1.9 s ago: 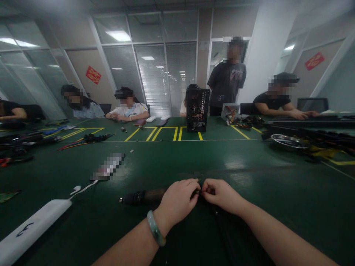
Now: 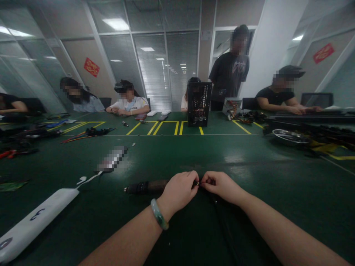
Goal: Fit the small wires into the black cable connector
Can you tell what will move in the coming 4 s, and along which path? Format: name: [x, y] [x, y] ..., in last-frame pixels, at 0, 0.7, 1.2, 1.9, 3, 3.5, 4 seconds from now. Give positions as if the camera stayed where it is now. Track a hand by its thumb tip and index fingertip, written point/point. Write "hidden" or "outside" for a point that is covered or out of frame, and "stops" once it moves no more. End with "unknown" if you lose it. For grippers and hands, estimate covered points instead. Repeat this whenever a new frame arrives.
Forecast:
black cylindrical tool with connector end: [158, 185] [159, 187] [159, 188] [162, 187] [169, 186] stops
black cable with small wires: [217, 207] [223, 216] [228, 222] [230, 229] [229, 216] [229, 215] [229, 219]
left hand: [197, 187]/[198, 183] [198, 187]/[199, 184] [198, 188]/[198, 187] [202, 189]/[202, 188] [207, 188]/[208, 187] stops
right hand: [203, 185]/[203, 186] [203, 186]/[204, 185] [202, 187]/[203, 187] [206, 189]/[207, 188] [214, 191]/[211, 188] stops

